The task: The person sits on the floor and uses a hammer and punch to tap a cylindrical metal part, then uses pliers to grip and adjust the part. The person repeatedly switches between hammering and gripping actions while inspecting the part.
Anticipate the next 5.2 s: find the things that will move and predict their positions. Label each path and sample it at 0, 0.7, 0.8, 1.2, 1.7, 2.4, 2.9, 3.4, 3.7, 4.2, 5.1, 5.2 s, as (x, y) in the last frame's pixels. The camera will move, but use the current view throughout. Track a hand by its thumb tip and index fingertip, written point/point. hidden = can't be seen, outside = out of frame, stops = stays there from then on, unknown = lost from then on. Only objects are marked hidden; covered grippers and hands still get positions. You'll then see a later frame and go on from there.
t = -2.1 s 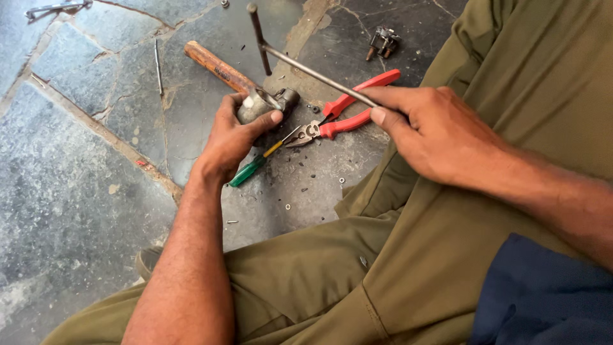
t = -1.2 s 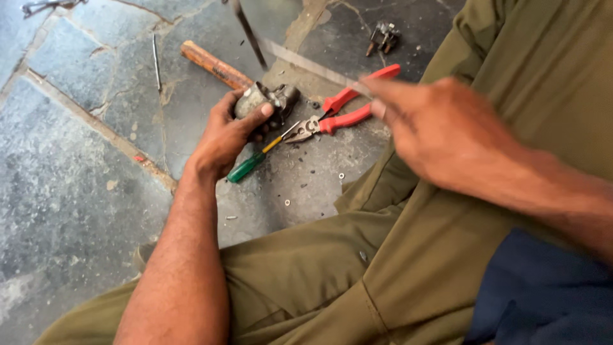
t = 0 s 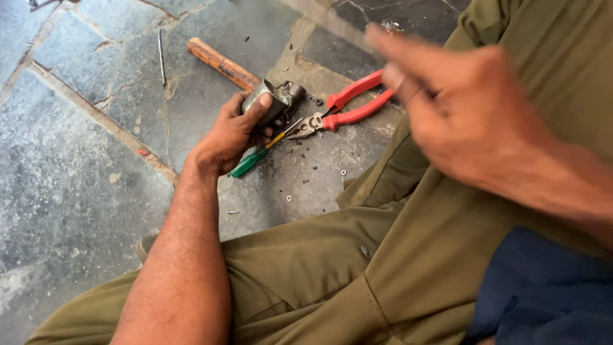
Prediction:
steel T-handle wrench: (337, 26) (329, 81) (332, 103) (336, 80) (322, 51) (335, 68) (331, 87) (331, 94) (326, 44) (323, 48) (334, 49) (319, 72)
left hand: (266, 99)/(268, 97) (267, 103)/(268, 102) (267, 103)/(268, 99) (256, 88)/(275, 113) (253, 85)/(277, 120) (229, 77)/(258, 108) (243, 79)/(266, 122) (243, 78)/(269, 124) (250, 89)/(273, 129) (254, 93)/(275, 127) stops
right hand: (393, 96)/(373, 58) (381, 122)/(364, 88) (385, 131)/(368, 105) (391, 119)/(373, 92) (383, 99)/(368, 69) (383, 107)/(372, 89) (380, 117)/(364, 97) (380, 131)/(365, 110) (392, 109)/(377, 73) (396, 116)/(377, 80) (401, 117)/(386, 78) (389, 136)/(367, 106)

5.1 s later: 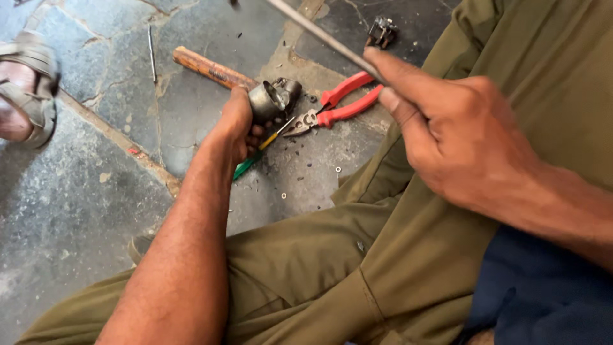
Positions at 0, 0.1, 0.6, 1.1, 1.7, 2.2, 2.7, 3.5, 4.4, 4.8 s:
cylindrical metal housing: (265, 102) (266, 104) (265, 105) (265, 106) (265, 109) (248, 94) (273, 79) (289, 68) (269, 92) (273, 91)
steel T-handle wrench: (328, 40) (312, 64) (328, 109) (330, 103) (315, 35) (330, 52) (303, 24) (320, 18) (336, 1) (341, 18)
left hand: (247, 87)/(269, 120) (245, 88)/(269, 124) (247, 91)/(263, 123) (248, 93)/(264, 125) (248, 98)/(265, 128) (249, 82)/(263, 113) (271, 61)/(287, 105) (256, 55)/(296, 77) (274, 109)/(270, 78) (296, 110)/(271, 79)
right hand: (395, 111)/(380, 71) (383, 130)/(361, 100) (379, 135)/(363, 112) (379, 134)/(362, 108) (387, 116)/(373, 74) (377, 104)/(369, 91) (288, 109)/(300, 47) (303, 92)/(330, 42) (344, 27)/(347, 35) (388, 64)/(378, 40)

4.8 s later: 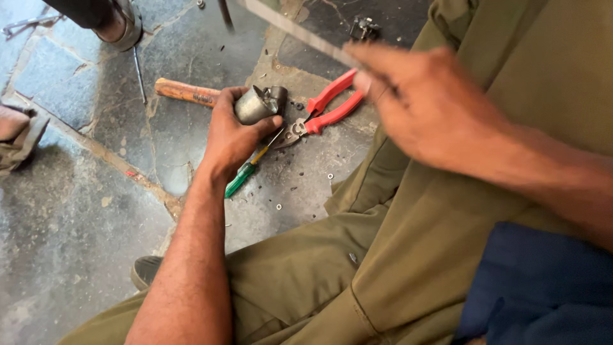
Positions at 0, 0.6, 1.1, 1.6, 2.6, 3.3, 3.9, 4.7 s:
steel T-handle wrench: (302, 34) (289, 113) (261, 100) (241, 66) (279, 132) (249, 109) (246, 94) (249, 111)
right hand: (356, 77)/(345, 52) (358, 124)/(340, 97) (353, 103)/(333, 62) (373, 107)/(341, 57) (369, 141)/(343, 110) (373, 111)/(337, 62) (372, 130)/(325, 87) (364, 119)/(329, 80)

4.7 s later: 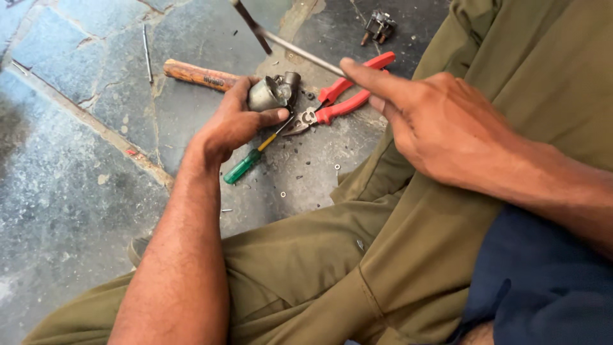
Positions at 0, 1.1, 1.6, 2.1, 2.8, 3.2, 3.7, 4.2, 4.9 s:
cylindrical metal housing: (267, 95) (251, 99) (142, 16) (155, 68) (167, 113) (204, 119) (218, 122) (227, 129) (232, 131)
steel T-handle wrench: (311, 58) (284, 51) (301, 65) (309, 83) stops
red-handled pliers: (331, 104) (331, 104) (331, 104) (331, 104) (308, 86) (291, 100) (285, 145) (295, 146) (294, 146)
left hand: (285, 116)/(267, 83) (279, 119)/(252, 81) (198, 15)/outside unknown
right hand: (387, 107)/(355, 66) (328, 62)/(343, 60) (336, 74)/(352, 71) (327, 126)/(304, 82) (292, 61)/(287, 86) (277, 123)/(261, 112) (275, 164)/(265, 162) (288, 158)/(285, 168) (286, 157)/(280, 168)

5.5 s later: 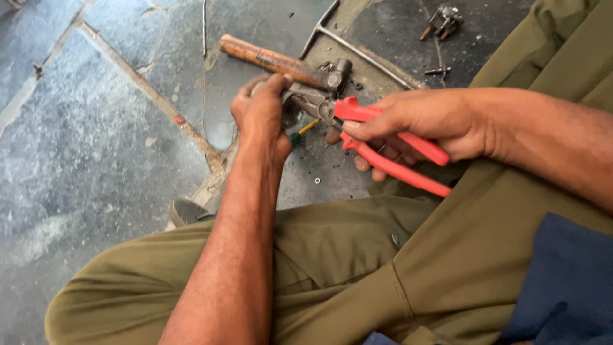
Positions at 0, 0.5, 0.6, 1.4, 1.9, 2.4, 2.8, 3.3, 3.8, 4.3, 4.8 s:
cylindrical metal housing: (284, 103) (279, 93) (279, 92) (268, 93) (254, 75) (261, 80) (265, 78) (272, 78) (270, 83) (275, 83) (251, 74)
red-handled pliers: (352, 127) (359, 134) (359, 130) (371, 67) (385, 81) (349, 61) (339, 79) (349, 82) (348, 93) (349, 111) (314, 114)
left hand: (285, 75)/(272, 72) (297, 83)/(279, 73) (294, 79)/(278, 71) (250, 68)/(265, 66) (236, 61)/(257, 51) (236, 53)/(251, 55) (241, 47)/(256, 54) (273, 45)/(259, 51) (277, 58)/(264, 54) (264, 46)/(269, 49) (223, 53)/(242, 49)
right hand: (347, 129)/(341, 147) (351, 135)/(351, 154) (352, 134)/(341, 151) (352, 83)/(356, 86) (359, 78)/(373, 89) (342, 89)/(341, 83) (355, 107)/(330, 62) (375, 109)/(339, 58) (356, 118)/(353, 95) (351, 133)/(335, 143) (322, 124)/(305, 140)

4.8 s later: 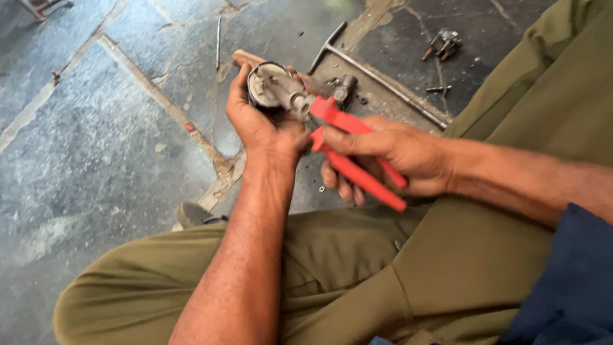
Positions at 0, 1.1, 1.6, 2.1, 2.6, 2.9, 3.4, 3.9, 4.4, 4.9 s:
cylindrical metal housing: (268, 86) (281, 76) (286, 68) (304, 87) (314, 81) (322, 75) (325, 72) (328, 72) (324, 79) (327, 67)
red-handled pliers: (328, 125) (375, 63) (374, 67) (388, 65) (382, 70) (381, 78) stops
green and yellow screwdriver: (309, 136) (309, 136) (309, 136) (309, 136) (309, 136) (309, 136) (309, 136) (309, 140) (371, 103) hidden
left hand: (244, 66)/(261, 64) (269, 56)/(271, 59) (286, 56)/(291, 60) (305, 82)/(293, 84) (323, 81)/(297, 66) (338, 80)/(308, 55) (340, 96)/(319, 49) (340, 94)/(327, 51) (337, 96)/(324, 50) (333, 84)/(331, 45)
right hand: (334, 133)/(317, 148) (365, 90)/(372, 80) (362, 82)/(362, 85) (372, 91)/(397, 48) (393, 86)/(396, 56) (404, 104)/(403, 73) (383, 93)/(392, 64) (346, 155)/(316, 133) (413, 103)/(401, 90) (386, 12)/(380, 18)

